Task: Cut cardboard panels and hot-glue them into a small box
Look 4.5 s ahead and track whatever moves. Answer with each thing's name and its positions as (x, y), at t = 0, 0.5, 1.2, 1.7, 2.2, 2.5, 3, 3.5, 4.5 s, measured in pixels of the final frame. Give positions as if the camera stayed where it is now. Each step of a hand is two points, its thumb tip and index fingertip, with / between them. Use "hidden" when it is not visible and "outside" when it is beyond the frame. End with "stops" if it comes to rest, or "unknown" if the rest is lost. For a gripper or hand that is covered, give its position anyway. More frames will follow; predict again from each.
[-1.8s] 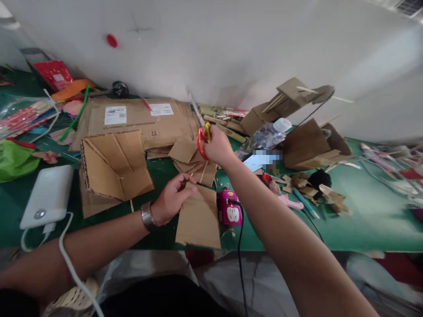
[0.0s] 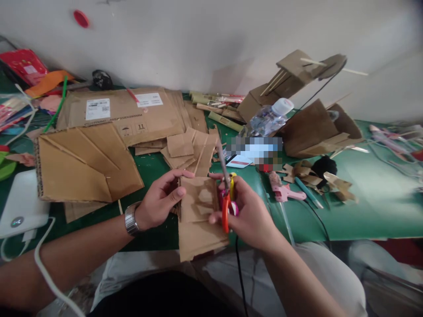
scissors with red and yellow handles: (227, 183) (235, 181) (232, 184) (231, 184) (233, 176) (233, 175) (234, 179) (235, 181) (244, 179)
small stack of cardboard panels: (201, 217) (203, 221) (200, 227) (197, 226) (200, 214) (205, 212) (206, 214) (205, 217) (203, 223)
left hand: (187, 190)/(193, 178) (189, 204)/(200, 179) (185, 203)/(195, 185) (187, 207)/(195, 187) (190, 198)/(195, 179) (189, 190)/(196, 177) (190, 196)/(196, 180) (189, 197)/(194, 185) (192, 203)/(191, 191)
right hand: (206, 209)/(213, 181) (211, 199)/(219, 184) (207, 202)/(215, 188) (205, 201)/(214, 188) (210, 197)/(221, 184) (213, 195)/(221, 183) (213, 196)/(225, 188) (214, 199)/(226, 192) (216, 200)/(225, 190)

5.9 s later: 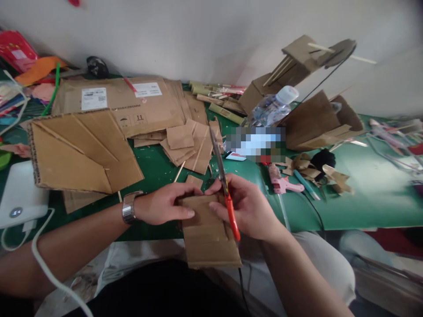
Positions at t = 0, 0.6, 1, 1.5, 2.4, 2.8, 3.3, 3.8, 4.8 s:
scissors with red and yellow handles: (225, 188) (250, 160) (246, 162) (258, 165) (205, 202) (210, 200) (210, 193) (209, 191) (220, 186)
small stack of cardboard panels: (209, 232) (207, 213) (193, 156) (208, 181) (186, 169) (177, 163) (178, 167) (177, 166) (184, 175)
left hand: (197, 215)/(205, 205) (197, 210)/(201, 209) (182, 166)/(190, 164) (195, 193)/(202, 183) unknown
right hand: (206, 205)/(211, 194) (230, 177)/(232, 176) (213, 180)/(231, 178) (217, 189)/(239, 183) (198, 214)/(201, 220) (205, 208)/(201, 213) (207, 201)/(206, 211) (204, 200)/(206, 215) (213, 192)/(212, 206)

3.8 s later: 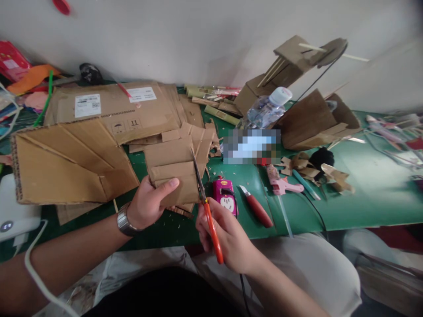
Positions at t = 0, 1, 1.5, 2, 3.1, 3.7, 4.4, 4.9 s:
scissors with red and yellow handles: (204, 197) (215, 191) (225, 189) (231, 195) (244, 206) (232, 191) (233, 193) (221, 189)
small stack of cardboard panels: (172, 172) (179, 181) (183, 185) (187, 190) (188, 202) (190, 196) (190, 199) (183, 187)
left hand: (177, 179)/(179, 174) (186, 186)/(187, 177) (189, 191)/(190, 181) (191, 201)/(195, 185) (198, 215)/(203, 198) (199, 208)/(201, 192) (190, 196)/(195, 191) (182, 177)/(192, 179)
right hand: (199, 207)/(202, 222) (208, 199)/(208, 212) (216, 199)/(209, 200) (200, 206)/(212, 202) (204, 215)/(216, 210) (199, 209)/(213, 202) (202, 199)/(211, 203) (208, 199)/(203, 203)

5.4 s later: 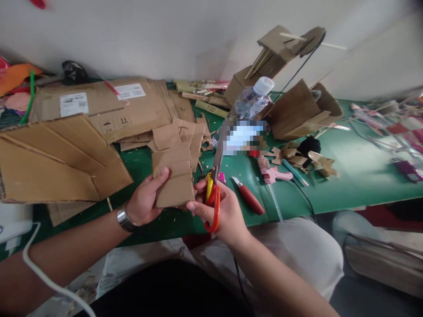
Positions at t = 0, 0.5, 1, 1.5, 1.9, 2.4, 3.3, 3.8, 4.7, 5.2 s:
scissors with red and yellow handles: (215, 177) (216, 173) (232, 168) (240, 170) (238, 176) (236, 179) (234, 176) (234, 182) (248, 171) (235, 192)
small stack of cardboard panels: (174, 177) (179, 179) (190, 171) (192, 171) (192, 171) (192, 171) (195, 180) (194, 180) (187, 179) (200, 233)
left hand: (170, 168)/(183, 171) (175, 174)/(181, 169) (185, 207)/(174, 154) (184, 208)/(173, 155) (183, 209)/(171, 156) (184, 208)/(172, 157) (183, 201)/(179, 168) (184, 198)/(168, 153) (184, 197)/(182, 195) (173, 240)/(180, 235)
right hand: (182, 213)/(197, 190) (186, 195)/(203, 188) (202, 184)/(215, 181) (202, 190)/(215, 181) (202, 191)/(212, 162) (202, 191)/(211, 163) (204, 181)/(214, 186) (200, 188)/(207, 185) (220, 180)/(222, 174) (215, 215)/(211, 200)

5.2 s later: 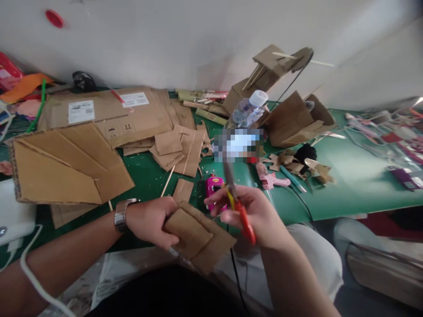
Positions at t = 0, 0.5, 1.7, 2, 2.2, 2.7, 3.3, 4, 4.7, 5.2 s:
scissors with red and yellow handles: (233, 196) (210, 207) (209, 208) (211, 208) (212, 206) (212, 201) (221, 190) (235, 183) (224, 199) (242, 187)
small stack of cardboard panels: (199, 237) (197, 234) (185, 236) (185, 234) (186, 233) (187, 230) (186, 225) (197, 211) (188, 220) (198, 195)
right hand: (213, 218)/(210, 204) (191, 225)/(205, 219) (185, 226)/(196, 217) (186, 224)/(197, 216) (187, 224)/(196, 214) (188, 226)/(198, 211) (194, 206)/(203, 199) (205, 198)/(212, 191) (195, 213)/(202, 204) (211, 192)/(220, 190)

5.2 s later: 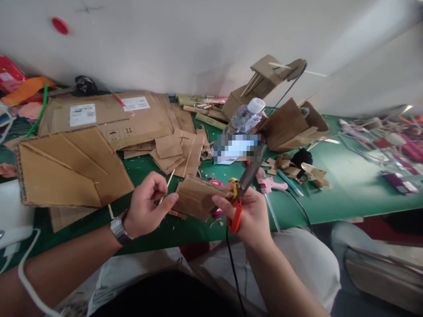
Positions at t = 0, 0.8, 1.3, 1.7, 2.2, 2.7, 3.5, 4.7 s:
scissors with red and yellow handles: (241, 190) (230, 202) (184, 222) (251, 184) (172, 202) (186, 206) (199, 198) (183, 213)
small stack of cardboard panels: (198, 198) (205, 229) (197, 250) (191, 199) (191, 190) (188, 198) (189, 207) (190, 198)
left hand: (176, 193)/(164, 196) (187, 212)/(184, 212) (195, 235)/(189, 234) (187, 197)/(183, 200) (187, 201)/(190, 195) (177, 204)/(191, 202) (182, 208)/(198, 196) unknown
right hand: (210, 196)/(219, 194) (209, 211)/(222, 210) (201, 229)/(211, 226) (227, 184)/(233, 177) (187, 215)/(177, 191) (190, 217)/(182, 189) (187, 225)/(191, 205) (198, 219)/(181, 193)

